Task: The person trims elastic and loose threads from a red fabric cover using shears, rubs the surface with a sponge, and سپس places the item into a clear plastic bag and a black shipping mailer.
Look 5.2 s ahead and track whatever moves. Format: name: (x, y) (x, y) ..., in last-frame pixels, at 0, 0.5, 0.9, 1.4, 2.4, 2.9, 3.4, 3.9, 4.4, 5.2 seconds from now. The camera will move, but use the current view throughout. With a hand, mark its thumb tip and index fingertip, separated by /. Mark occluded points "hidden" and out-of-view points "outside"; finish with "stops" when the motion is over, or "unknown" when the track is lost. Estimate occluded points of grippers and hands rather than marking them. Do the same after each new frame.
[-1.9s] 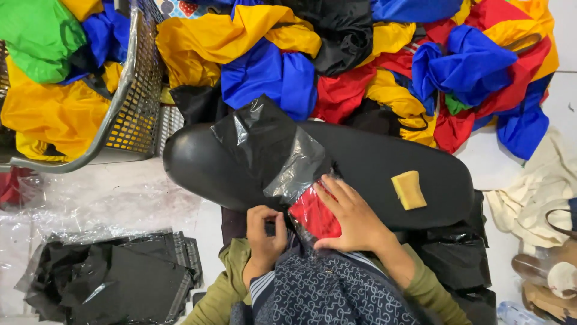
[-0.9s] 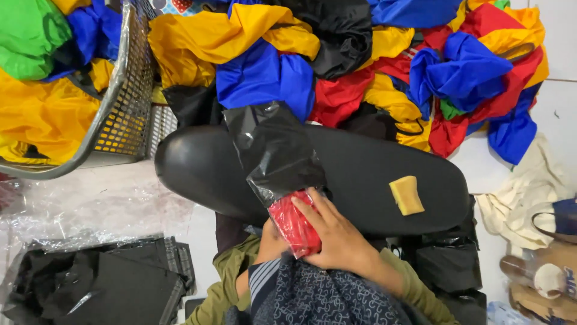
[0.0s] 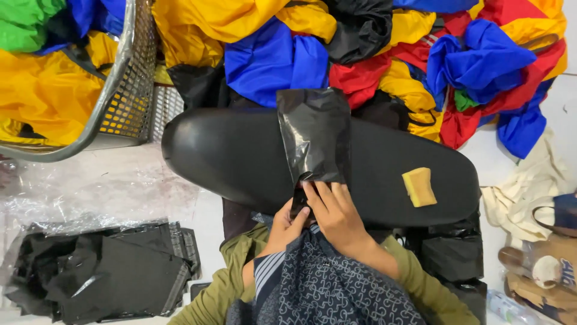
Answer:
black shipping mailer: (315, 143) (321, 153) (324, 160) (325, 187) (329, 170) (320, 171) (324, 164) (358, 170) (338, 173) (328, 169)
left hand: (312, 203)/(314, 206) (306, 247)/(306, 231) (296, 179)/(318, 163) (289, 217)/(300, 211) (336, 189)/(344, 163) (333, 180)/(340, 151) (329, 176)/(336, 145) (348, 209)/(364, 204) (354, 183)/(355, 151) (342, 172)/(337, 140)
right hand: (312, 200)/(305, 185) (311, 211)/(313, 219) (360, 182)/(345, 170) (354, 228)/(356, 224) (320, 199)/(334, 157) (328, 174)/(342, 140) (331, 163)/(343, 137) (370, 220)/(370, 227) (341, 178)/(349, 152) (335, 175)/(339, 146)

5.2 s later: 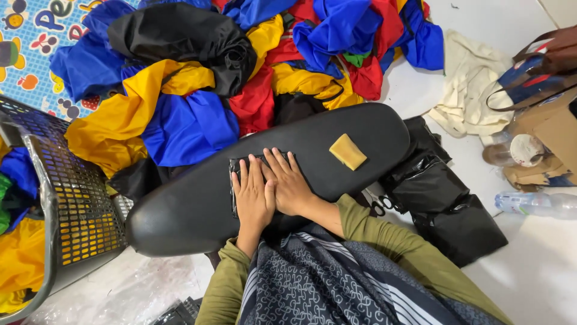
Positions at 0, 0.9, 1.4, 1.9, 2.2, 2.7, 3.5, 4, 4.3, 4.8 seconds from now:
black shipping mailer: (263, 185) (266, 187) (454, 193) (441, 176) stops
bunch of red, blue and green covers: (343, 32) (343, 32) (343, 32) (343, 32) (343, 32) outside (231, 66) stops
yellow fabric cover with dark elastic: hidden hidden hidden outside outside outside outside outside outside (209, 64)
left hand: (272, 181)/(255, 159) (269, 204)/(259, 181) (272, 210)/(266, 197) (266, 196)/(262, 188) (256, 193)/(252, 185) (257, 191)/(260, 189) (262, 189)/(264, 187) (265, 174)/(268, 172) (260, 177)/(264, 174) (259, 178)/(262, 174)
right hand: (268, 187)/(259, 163) (266, 188)/(266, 152) (471, 191)/(477, 159) (452, 128)/(461, 112) (378, 29)/(417, 11) outside (348, 38)/(357, 3) (328, 9)/(333, 3) outside (245, 1)/(241, 2)

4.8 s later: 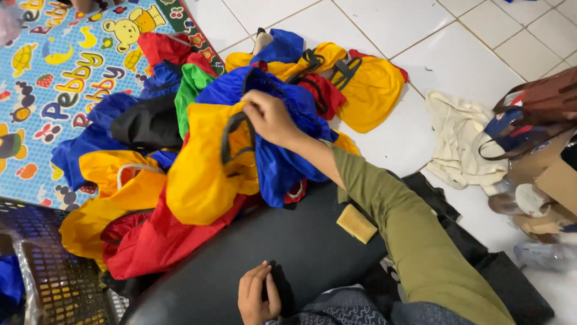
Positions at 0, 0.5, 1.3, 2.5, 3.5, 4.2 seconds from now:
yellow sponge: (356, 224) (356, 224) (356, 224) (334, 220) hidden (368, 247)
yellow fabric cover with dark elastic: (212, 162) (226, 167) stops
yellow fabric cover with dark elastic: (370, 90) (370, 90) (312, 73) (272, 202) outside (243, 297)
left hand: (267, 274)/(270, 269) (271, 263)/(274, 263) (267, 274)/(269, 267) (258, 267)/(259, 267) outside outside
right hand: (246, 105)/(242, 106) (347, 132)/(338, 102) (311, 16)/outside (341, 242)/(328, 224) (256, 314)/(243, 302) (347, 260)/(340, 246)

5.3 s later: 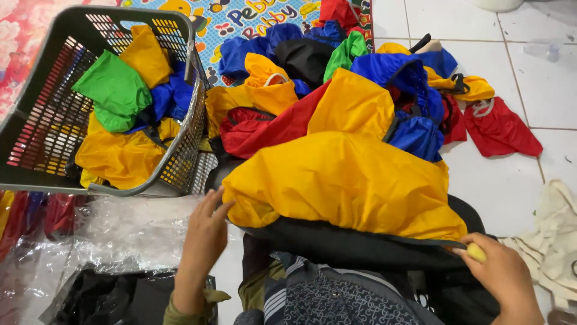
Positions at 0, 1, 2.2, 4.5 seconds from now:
yellow fabric cover with dark elastic: (343, 185) (334, 121) (345, 193) (346, 204)
left hand: (216, 219)/(232, 201) (171, 133)/(168, 137) (303, 225)/(311, 218) (324, 207)/(324, 204)

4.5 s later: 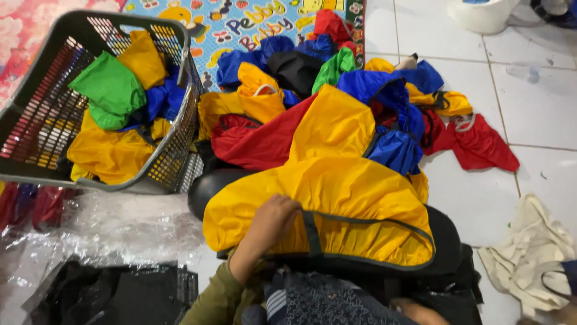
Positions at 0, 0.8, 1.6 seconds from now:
black-handled shears: hidden (369, 251) (352, 248)
yellow fabric cover with dark elastic: (320, 209) (302, 224) (290, 224)
left hand: (299, 212)/(299, 208) (291, 230)/(284, 258) (295, 256)/(292, 252)
right hand: (393, 303)/(387, 313) (349, 263)/(349, 239) (321, 251)/(321, 249)

